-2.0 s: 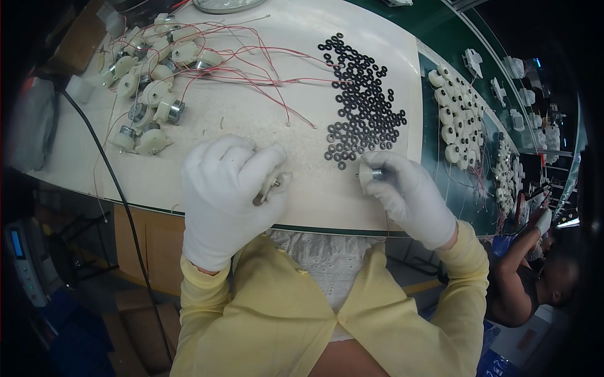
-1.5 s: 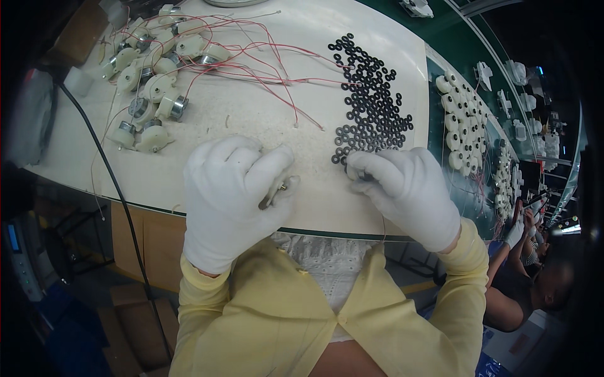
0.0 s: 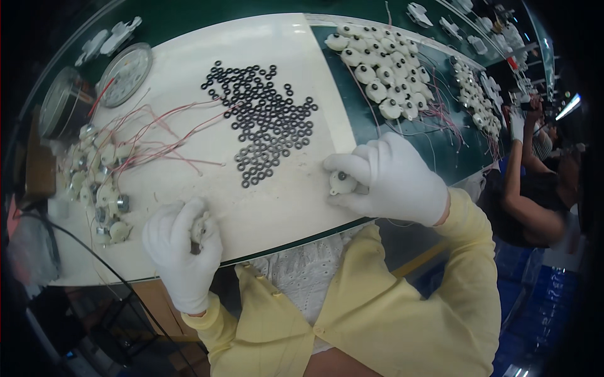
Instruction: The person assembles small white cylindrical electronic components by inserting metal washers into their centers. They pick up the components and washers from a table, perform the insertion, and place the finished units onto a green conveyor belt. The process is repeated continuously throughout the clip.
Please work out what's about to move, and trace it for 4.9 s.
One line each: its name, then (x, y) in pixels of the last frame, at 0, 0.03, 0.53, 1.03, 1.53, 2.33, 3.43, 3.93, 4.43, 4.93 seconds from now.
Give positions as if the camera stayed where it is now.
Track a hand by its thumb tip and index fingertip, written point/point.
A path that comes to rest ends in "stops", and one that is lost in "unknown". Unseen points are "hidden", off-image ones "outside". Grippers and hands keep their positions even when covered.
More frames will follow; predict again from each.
white geared motor with wires: (343, 181) (351, 176) (445, 74) (424, 59) (419, 63) (418, 64) hidden hidden hidden hidden
white geared motor with wires: (201, 230) (198, 228) (195, 228) (191, 228) (192, 229) (192, 228) (194, 227) (253, 227) (346, 223) (448, 240)
black washer: (342, 175) (350, 170) (445, 69) hidden hidden hidden hidden hidden hidden hidden
left hand: (203, 219)/(198, 199) (202, 219)/(196, 200) (199, 220)/(194, 202) (197, 222)/(191, 204) (197, 222)/(191, 204) (198, 221)/(191, 204) (199, 222)/(193, 204) (331, 274)/(326, 273) (330, 239)/(333, 192) (113, 210)/(84, 199)
right hand: (350, 196)/(342, 161) (354, 192)/(348, 159) (441, 83)/(433, 61) (429, 67)/(419, 48) (426, 66)/(423, 59) (430, 69)/(426, 65) (421, 49)/(410, 36) (374, 129)/(285, 138) (336, 171)/(329, 221) (452, 250)/(423, 264)

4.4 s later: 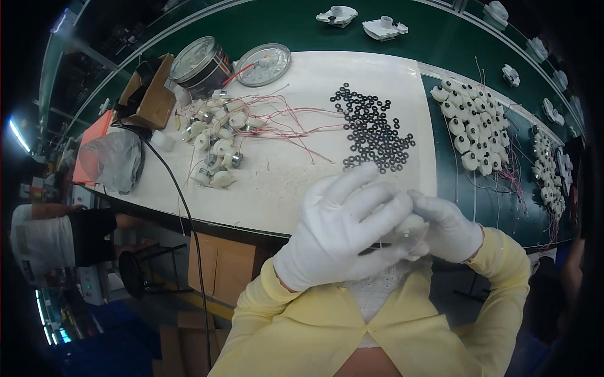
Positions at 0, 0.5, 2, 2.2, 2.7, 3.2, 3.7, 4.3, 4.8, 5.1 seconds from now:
white geared motor with wires: (408, 234) (481, 283) (467, 265) (467, 264) (468, 262) hidden hidden (439, 259) (446, 266) (449, 269)
small white plastic cup: (162, 140) (162, 140) (162, 140) (162, 140) (162, 140) (148, 133) (133, 125) hidden hidden hidden
pile of white motors with red wires: (219, 135) (216, 131) (244, 146) (246, 150) (233, 145) stops
left hand: (391, 245)/(406, 203) (221, 165)/(196, 146) (232, 121)/(230, 114) (225, 131)/(221, 122) (143, 137)/(134, 134) (155, 135)/(149, 128) (122, 143)/(130, 116) unknown
right hand: (412, 192)/(395, 230) (482, 293)/(455, 296) (470, 269)/(446, 284) (470, 268)/(446, 284) (473, 262)/(446, 279) (473, 255)/(444, 273) (465, 254)/(437, 272) (443, 240)/(418, 255) (445, 249)/(422, 265) (452, 252)/(424, 271)

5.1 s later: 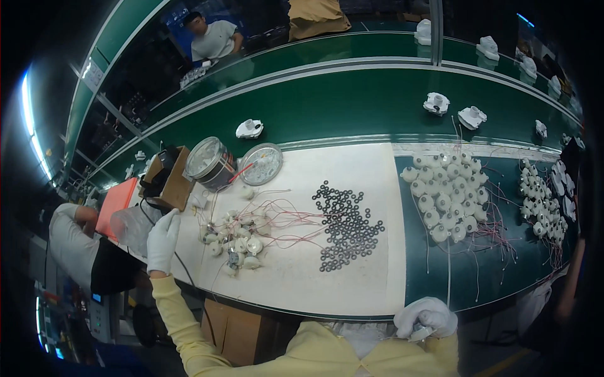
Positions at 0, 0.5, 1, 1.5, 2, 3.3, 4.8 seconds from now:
small white plastic piece: (199, 198) (199, 198) (199, 200) (201, 197) (186, 184) hidden (221, 97)
left hand: (177, 218)/(176, 211) (195, 220)/(193, 224) (198, 213)/(188, 203) (206, 204)/(196, 200) (193, 188)/(180, 185) outside (200, 93)/(181, 73)
right hand: (420, 317)/(400, 334) (428, 319)/(406, 336) (421, 324)/(404, 339) (418, 331)/(397, 336) (412, 336)/(397, 343) (411, 329)/(395, 338) (405, 333)/(397, 341)

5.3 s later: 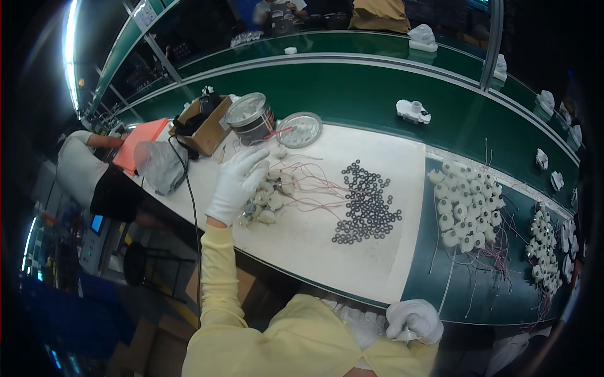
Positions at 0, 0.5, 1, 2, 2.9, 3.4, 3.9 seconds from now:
white geared motor with wires: (406, 334) (406, 335) (407, 343) hidden hidden hidden (430, 320)
white geared motor with wires: (279, 152) (279, 152) (279, 152) (279, 152) hidden hidden (221, 149)
left hand: (264, 168)/(264, 152) (263, 200)/(248, 176) (262, 204)/(246, 180) (236, 152)/(240, 149) (295, 146)/(290, 145) (294, 150)/(285, 147) (213, 141)/(223, 135)
right hand: (404, 323)/(390, 333) (408, 327)/(390, 333) (403, 336)/(387, 342) (397, 342)/(380, 343) (425, 348)/(410, 340) (433, 342)/(412, 338) (460, 305)/(421, 311)

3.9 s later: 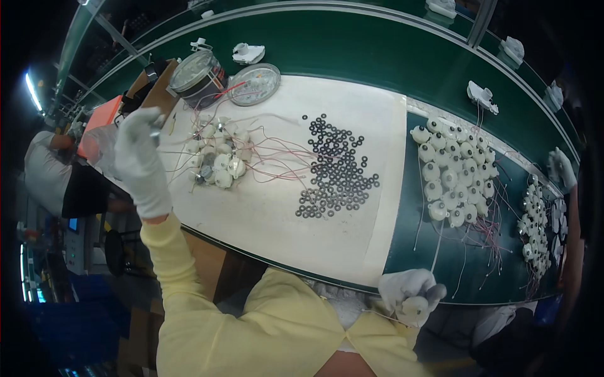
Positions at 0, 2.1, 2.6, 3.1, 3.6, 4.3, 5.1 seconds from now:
white geared motor with wires: (413, 309) (385, 233) (405, 258) (451, 249) (494, 183) hidden hidden
white geared motor with wires: (151, 129) (225, 246) (224, 236) (224, 226) (230, 219) (209, 252) (355, 287)
left hand: (138, 124)/(151, 112) (244, 253)/(239, 240) (227, 227)/(234, 234) (217, 206)/(229, 220) (221, 195)/(234, 212) (208, 244)/(222, 223) (353, 307)/(364, 222)
right hand: (448, 295)/(403, 299) (377, 232)/(388, 215) (412, 298)/(402, 274) (444, 251)/(453, 235) (496, 190)/(494, 172) (498, 222)/(501, 210) (340, 303)/(362, 251)

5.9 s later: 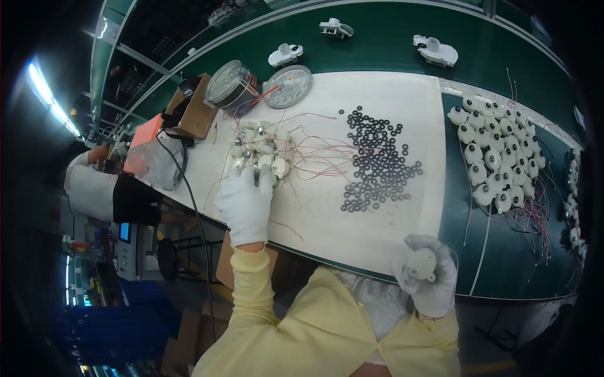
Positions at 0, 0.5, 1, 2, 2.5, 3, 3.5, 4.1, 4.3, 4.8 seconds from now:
white geared motor with wires: (422, 263) (422, 286) (408, 258) (433, 224) (434, 214) (428, 207) (431, 206) hidden hidden hidden
white geared motor with wires: hidden (266, 182) (283, 203) (299, 221) (299, 224) (299, 226) (309, 225) (314, 224) (315, 221) (313, 217)
left hand: (263, 170)/(254, 176) (273, 177)/(260, 176) (294, 204)/(287, 187) (311, 224)/(300, 198) (310, 229)/(301, 201) (304, 229)/(300, 202) (315, 232)/(307, 201) (324, 225)/(310, 199) stops
right hand: (449, 246)/(402, 243) (451, 267)/(397, 272) (411, 259)/(406, 228) (418, 235)/(433, 205) (423, 229)/(434, 196) (427, 220)/(427, 190) (438, 219)/(425, 186) (453, 240)/(442, 202) (458, 243)/(443, 203) (441, 231)/(432, 210)

